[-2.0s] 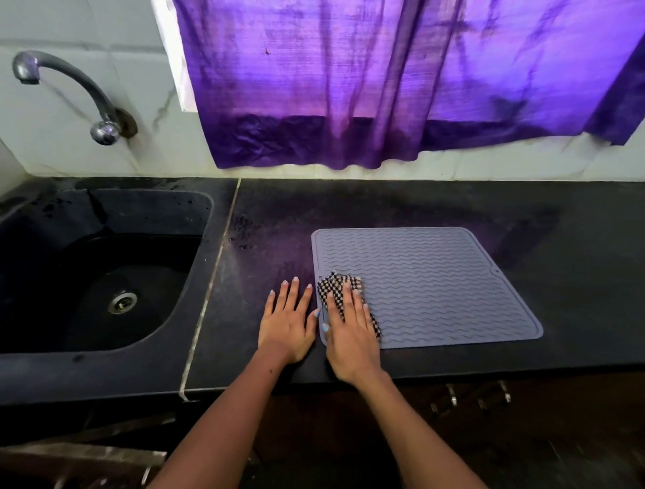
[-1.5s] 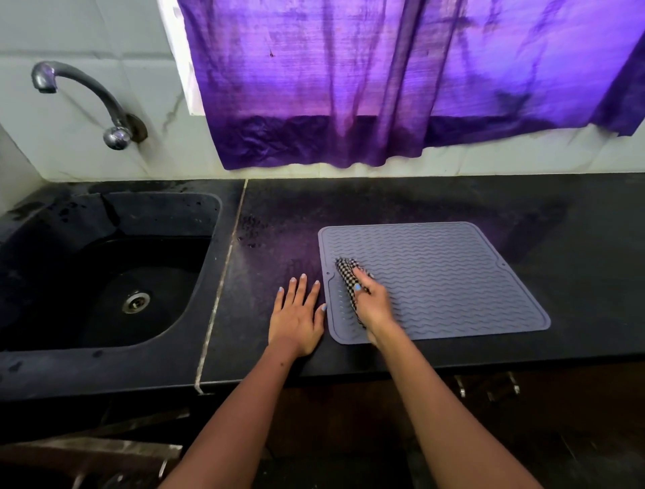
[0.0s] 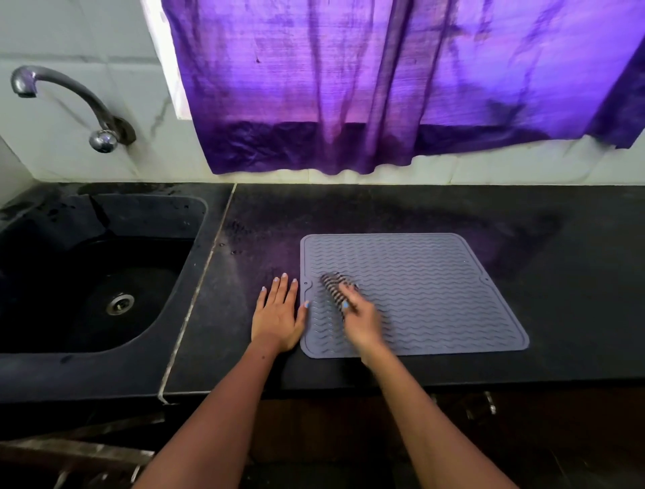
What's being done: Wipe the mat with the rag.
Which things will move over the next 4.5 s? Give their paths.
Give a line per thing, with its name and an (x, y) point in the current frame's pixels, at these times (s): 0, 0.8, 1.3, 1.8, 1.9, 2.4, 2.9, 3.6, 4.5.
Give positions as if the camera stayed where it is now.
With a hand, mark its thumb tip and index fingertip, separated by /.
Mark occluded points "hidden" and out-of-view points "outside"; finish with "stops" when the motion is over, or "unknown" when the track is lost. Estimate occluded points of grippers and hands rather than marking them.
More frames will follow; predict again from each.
black and white checkered rag: (341, 290) (351, 287) (356, 298) (343, 293) (339, 299) (372, 286) (348, 301) (393, 295) (415, 301)
right hand: (345, 303)/(342, 278) (356, 302)/(346, 277) (348, 323)/(351, 285) (342, 312)/(345, 273) (337, 325)/(339, 288) (376, 283)/(381, 260) (359, 323)/(346, 290) (393, 318)/(392, 283) (410, 324)/(412, 289)

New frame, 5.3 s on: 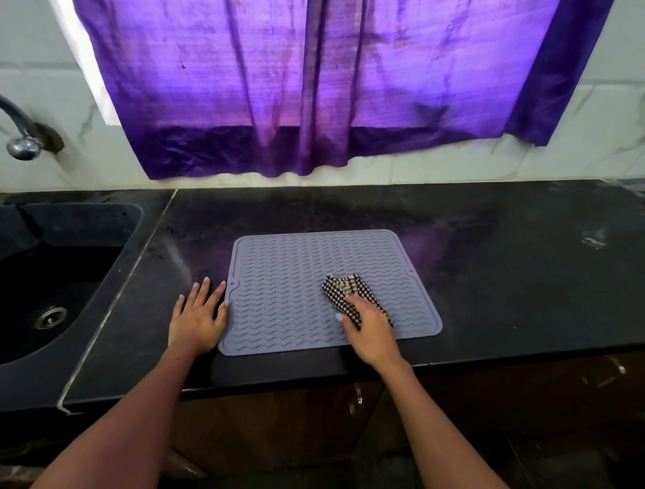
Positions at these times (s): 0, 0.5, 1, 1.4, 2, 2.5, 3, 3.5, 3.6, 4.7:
black and white checkered rag: (352, 296) (350, 299) (353, 290) (355, 291) (368, 291) (399, 281) (403, 285) (414, 291) (413, 291) (400, 263)
right hand: (341, 315)/(346, 294) (344, 294)/(353, 300) (352, 298)/(353, 279) (352, 311)/(352, 281) (360, 308)/(371, 282) (409, 275)/(403, 271) (400, 302)/(404, 279) (405, 306)/(415, 281) (407, 308)/(416, 282) (400, 284)/(399, 260)

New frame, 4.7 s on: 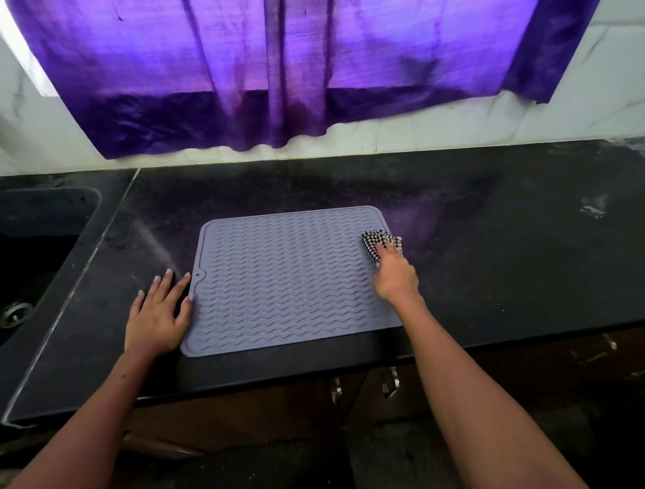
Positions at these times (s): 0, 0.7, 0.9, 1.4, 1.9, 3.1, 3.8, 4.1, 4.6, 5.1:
black and white checkered rag: (382, 245) (362, 233) (367, 237) (363, 222) (361, 219) (301, 239) (257, 254) (257, 253) (235, 242) (231, 258)
left hand: (190, 297)/(185, 275) (189, 296)/(184, 275) (189, 296)/(185, 275) (188, 296)/(182, 274) (188, 296)/(183, 274) (190, 268)/(190, 247) stops
right hand: (382, 268)/(381, 241) (365, 253)/(363, 226) (371, 239)/(370, 223) (357, 242)/(363, 215) (360, 215)/(362, 204) (286, 261)/(298, 231) (246, 273)/(257, 243) (251, 277)/(256, 246) (239, 253)/(243, 239) (232, 279)/(231, 248)

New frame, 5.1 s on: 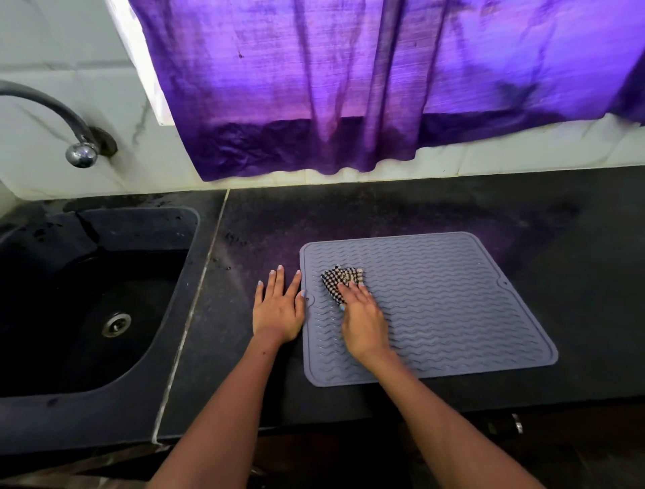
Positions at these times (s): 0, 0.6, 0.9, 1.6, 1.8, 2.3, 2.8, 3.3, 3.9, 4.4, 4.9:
black and white checkered rag: (344, 284) (324, 301) (322, 300) (328, 320) (329, 321) (372, 313) (424, 293) (402, 306) (424, 307) (419, 302) (460, 304)
left hand: (302, 293)/(296, 270) (296, 292)/(296, 269) (297, 292)/(296, 269) (297, 308)/(296, 283) (298, 315)/(296, 290) (302, 314)/(296, 290) stops
right hand: (346, 306)/(343, 274) (308, 352)/(318, 312) (323, 325)/(316, 292) (314, 365)/(315, 318) (330, 345)/(326, 309) (361, 343)/(368, 303) (428, 298)/(435, 274) (396, 325)/(401, 295) (427, 330)/(427, 288) (433, 323)/(416, 291) (447, 325)/(453, 294)

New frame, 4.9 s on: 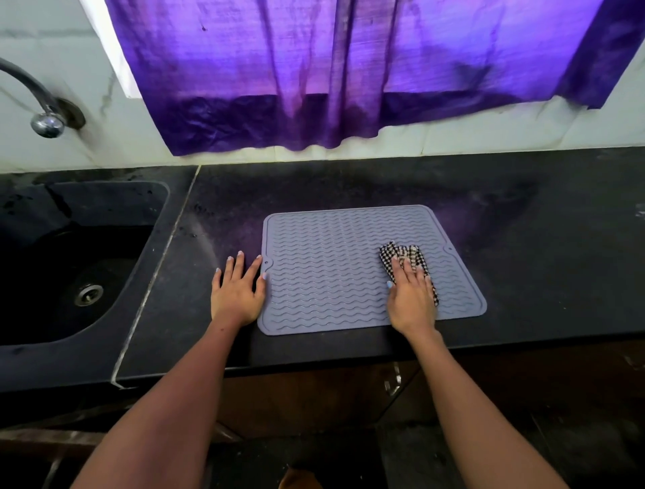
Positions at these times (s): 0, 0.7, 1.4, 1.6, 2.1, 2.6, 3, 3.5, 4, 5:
black and white checkered rag: (404, 264) (405, 270) (406, 256) (448, 244) (421, 259) (454, 262) (450, 265) (465, 271) (483, 258) (387, 251)
right hand: (391, 282)/(399, 256) (408, 259)/(413, 262) (411, 266)/(410, 247) (456, 242)/(461, 227) (415, 274)/(421, 251) (447, 276)/(458, 250) (445, 282)/(449, 256) (451, 291)/(465, 263) (487, 261)/(496, 248) (372, 261)/(387, 239)

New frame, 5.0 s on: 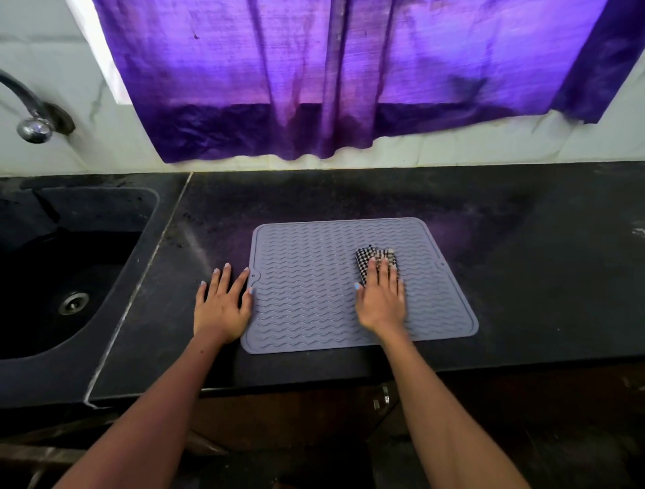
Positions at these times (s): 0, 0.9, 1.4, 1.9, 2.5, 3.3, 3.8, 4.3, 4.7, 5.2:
black and white checkered rag: (377, 266) (327, 266) (326, 254) (289, 270) (264, 277) (266, 292) (266, 287) (277, 282) (278, 287) (353, 249)
right hand: (362, 277)/(378, 254) (314, 283)/(332, 257) (328, 266)/(341, 247) (279, 287)/(292, 260) (252, 298)/(264, 267) (249, 321)/(263, 279) (261, 305)/(266, 275) (268, 298)/(282, 265) (272, 313)/(276, 278) (345, 267)/(359, 239)

